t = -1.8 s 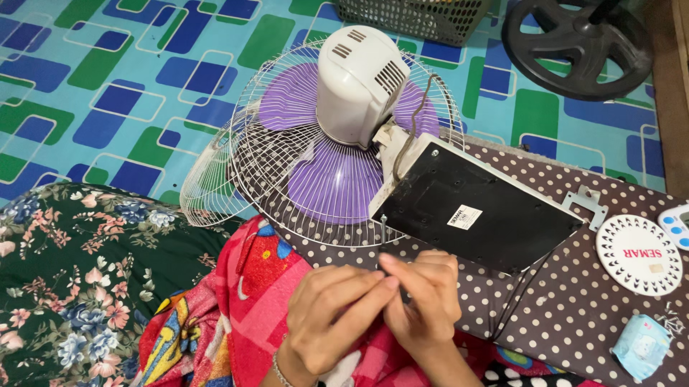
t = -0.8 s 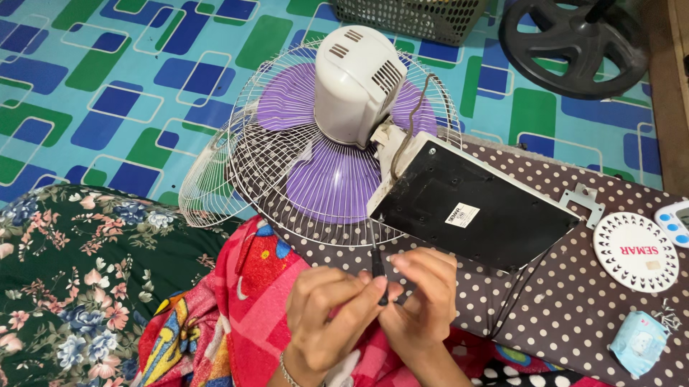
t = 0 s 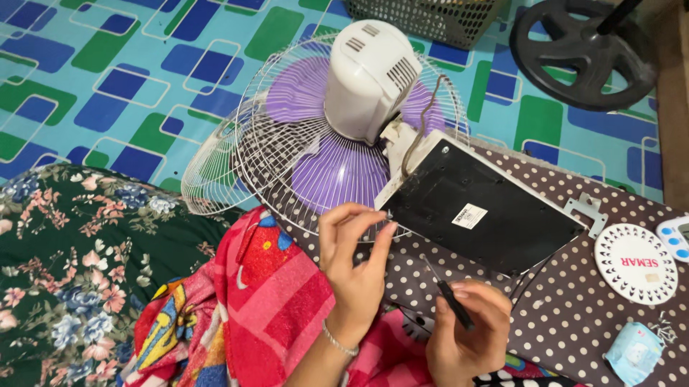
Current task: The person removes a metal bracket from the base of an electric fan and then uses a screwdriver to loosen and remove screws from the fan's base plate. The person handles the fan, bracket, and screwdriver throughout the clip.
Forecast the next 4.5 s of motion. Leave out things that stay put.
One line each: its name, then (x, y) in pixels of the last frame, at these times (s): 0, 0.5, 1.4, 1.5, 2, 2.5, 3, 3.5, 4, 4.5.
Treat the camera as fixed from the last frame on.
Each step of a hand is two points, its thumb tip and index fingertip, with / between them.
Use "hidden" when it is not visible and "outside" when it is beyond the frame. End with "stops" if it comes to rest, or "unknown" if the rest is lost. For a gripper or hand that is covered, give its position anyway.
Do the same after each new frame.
black-handled screwdriver: (448, 293) (434, 296) outside outside outside outside outside (663, 280) (492, 186) (473, 169)
left hand: (392, 228)/(377, 217) (385, 221)/(377, 214) (574, 297)/(603, 308) (610, 305)/(625, 306) (677, 299)/outside (655, 284)/(678, 267) (523, 223)/(537, 185) (431, 185)/(424, 137) (421, 163)/(421, 125) (419, 159)/(417, 126)
right hand: (442, 292)/(466, 293) (428, 295)/(450, 292) outside outside outside outside outside (687, 298)/outside (490, 195)/(536, 181) (470, 171)/(495, 161)

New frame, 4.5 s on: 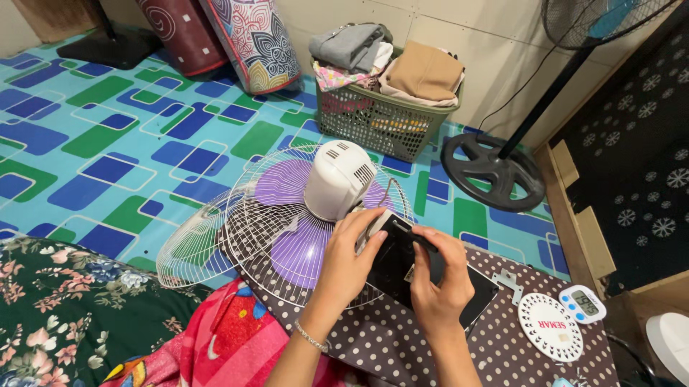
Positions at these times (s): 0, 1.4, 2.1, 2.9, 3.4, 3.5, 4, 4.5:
black-handled screwdriver: (419, 239) (435, 250) (434, 257) (423, 247) (417, 241) (415, 238) (430, 247) (420, 234)
left hand: (383, 234)/(380, 210) (410, 252)/(423, 226) (417, 263)/(434, 249) (423, 262)/(435, 242) (423, 272)/(426, 259) (423, 265)/(421, 248) (395, 228)/(399, 200) (395, 238)/(393, 202)
right hand: (418, 241)/(432, 232) (415, 232)/(428, 218) (408, 246)/(422, 230) (409, 248)/(408, 228) (404, 260)/(421, 240) (407, 255)/(420, 240) (424, 251)/(432, 237) (426, 240)/(432, 243)

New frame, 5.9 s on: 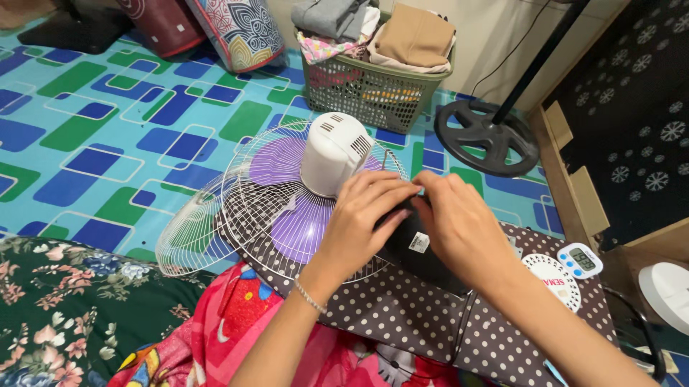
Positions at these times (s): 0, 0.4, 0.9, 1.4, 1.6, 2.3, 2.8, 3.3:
black-handled screwdriver: (419, 195) (415, 205) (419, 203) (421, 211) (419, 209) (428, 207) (420, 200) (414, 213)
left hand: (405, 215)/(412, 190) (411, 207)/(408, 196) (417, 214)/(418, 193) (416, 214)/(417, 202) (419, 215)/(419, 197) (427, 215)/(420, 203) (416, 217)/(399, 159) (400, 216)/(398, 175)
right hand: (418, 205)/(417, 179) (417, 223)/(417, 184) (435, 227)/(430, 209) (422, 226)/(433, 216) (436, 241)/(429, 222) (428, 219)/(441, 218) (447, 239)/(432, 213) (441, 251)/(428, 232)

